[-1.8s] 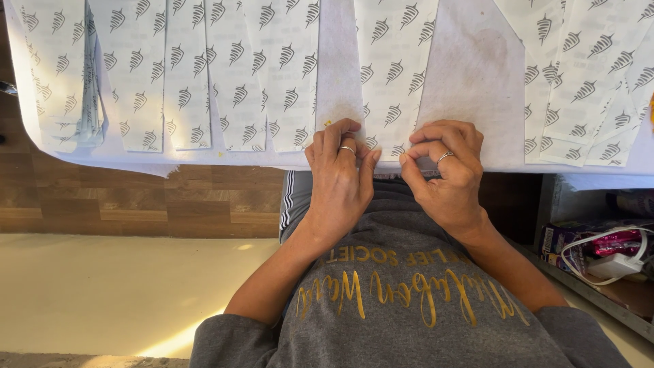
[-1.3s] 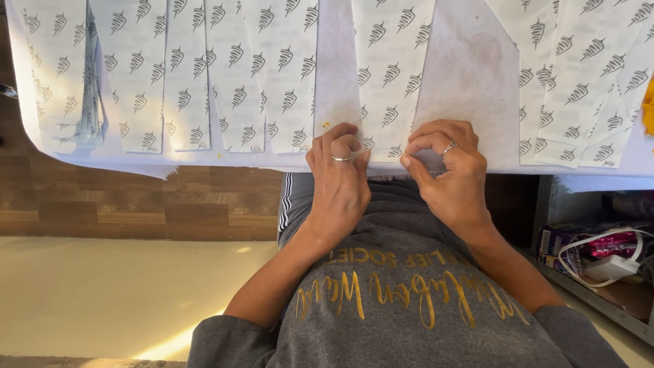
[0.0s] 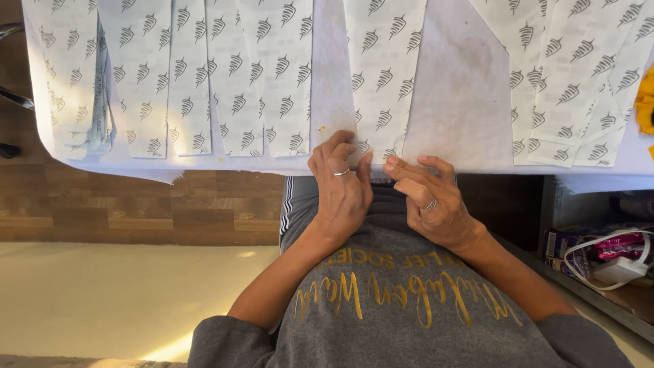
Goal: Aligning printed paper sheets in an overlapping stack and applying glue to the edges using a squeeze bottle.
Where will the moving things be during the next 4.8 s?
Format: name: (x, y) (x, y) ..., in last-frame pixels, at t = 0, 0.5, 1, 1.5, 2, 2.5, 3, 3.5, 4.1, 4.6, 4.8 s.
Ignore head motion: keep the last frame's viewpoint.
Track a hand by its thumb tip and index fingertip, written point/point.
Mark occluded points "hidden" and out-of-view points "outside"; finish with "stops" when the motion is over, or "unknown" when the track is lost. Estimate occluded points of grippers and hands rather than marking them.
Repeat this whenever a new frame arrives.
white leaf-printed paper sleeve: (382, 70) (387, 47) (470, 15) (474, 31) stops
white leaf-printed paper sleeve: (285, 66) (285, 66) (285, 66) (285, 66) (285, 66) (285, 66) (285, 66) (340, 57) (359, 61) (355, 66) (356, 69)
left hand: (364, 153)/(357, 152) (337, 150)/(342, 143) (370, 128)/(361, 107) outside outside/(653, 100) outside outside/(351, 18) (336, 65)/(314, 46) (348, 165)/(345, 151) (342, 160)/(341, 158) (340, 151)/(340, 156)
right hand: (411, 178)/(394, 186) (361, 124)/(377, 99) (461, 90)/(485, 55) outside outside outside outside (592, 101)/(612, 82) (366, 163)/(364, 157) (370, 153)/(369, 153) (371, 151)/(373, 155)

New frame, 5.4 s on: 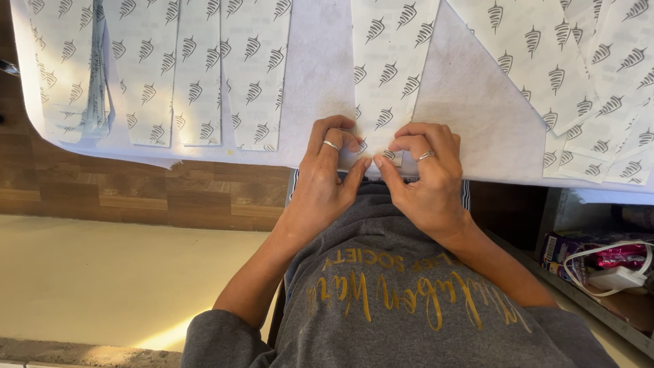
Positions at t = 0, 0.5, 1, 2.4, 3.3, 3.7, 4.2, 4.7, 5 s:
white leaf-printed paper sleeve: (389, 70) (389, 73) (390, 57) (460, 69) stops
white leaf-printed paper sleeve: (255, 61) (255, 61) (252, 51) (360, 63) (357, 70) (355, 72) (356, 73) (358, 53) (361, 47)
white leaf-printed paper sleeve: (198, 61) (198, 61) (198, 61) (198, 61) (198, 61) (198, 61) (198, 61) (195, 40) (198, 30)
left hand: (366, 156)/(354, 151) (382, 159)/(359, 145) (262, 104)/(233, 87) (337, 170)/(341, 162) (339, 160)/(334, 164) (340, 159)/(331, 149) (346, 157)/(331, 146) (224, 101)/(193, 85) (206, 104)/(194, 65)
right hand: (379, 151)/(392, 154) (398, 153)/(399, 155) (364, 154)/(356, 139) (369, 173)/(367, 170) (365, 158)/(372, 166) (352, 154)/(361, 154) (373, 153)/(373, 157) (320, 140)/(325, 125) (339, 132)/(336, 111)

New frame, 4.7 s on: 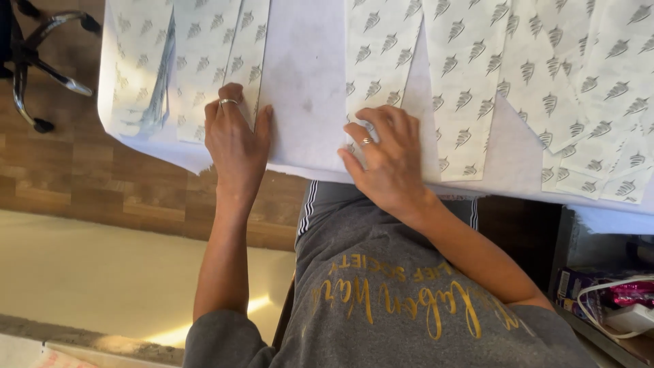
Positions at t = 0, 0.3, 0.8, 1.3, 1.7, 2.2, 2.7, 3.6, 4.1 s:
white leaf-printed paper sleeve: (466, 82) (466, 82) (479, 78) (492, 80) (558, 80) stops
white leaf-printed paper sleeve: (379, 72) (382, 70) (394, 69) (427, 71) (490, 66) (498, 57) stops
white leaf-printed paper sleeve: (248, 59) (250, 54) (329, 62) (379, 74) (392, 77) (392, 80) stops
left hand: (263, 110)/(242, 94) (247, 113)/(243, 80) (348, 138)/(367, 99) (394, 145)/(416, 117) (409, 183)/(419, 133) (368, 174)/(371, 155) (368, 173)/(369, 171) (371, 164)/(359, 160) (380, 162)/(360, 150)
right hand: (342, 144)/(347, 130) (358, 141)/(357, 122) (428, 142)/(425, 125) (419, 136)/(428, 122) (445, 134)/(445, 124) (393, 175)/(391, 167) (393, 171)/(390, 167) (380, 160)/(391, 157) (396, 159)/(393, 158)

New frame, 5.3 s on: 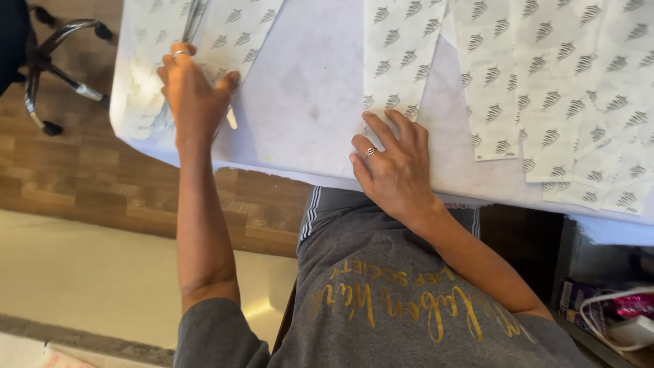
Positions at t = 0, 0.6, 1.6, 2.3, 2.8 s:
white leaf-printed paper sleeve: (399, 72) (402, 72) (438, 75) (468, 81) (498, 96)
white leaf-printed paper sleeve: (231, 53) (285, 61) (410, 80) (420, 86) (432, 82)
left hand: (234, 76)/(196, 54) (293, 81)/(241, 61) (374, 117)/(351, 80) (392, 123)/(373, 87) (404, 194)/(402, 176)
right hand: (355, 149)/(359, 145) (367, 144)/(374, 122) (416, 131)/(454, 100) (474, 119)/(499, 90) (414, 194)/(419, 186)

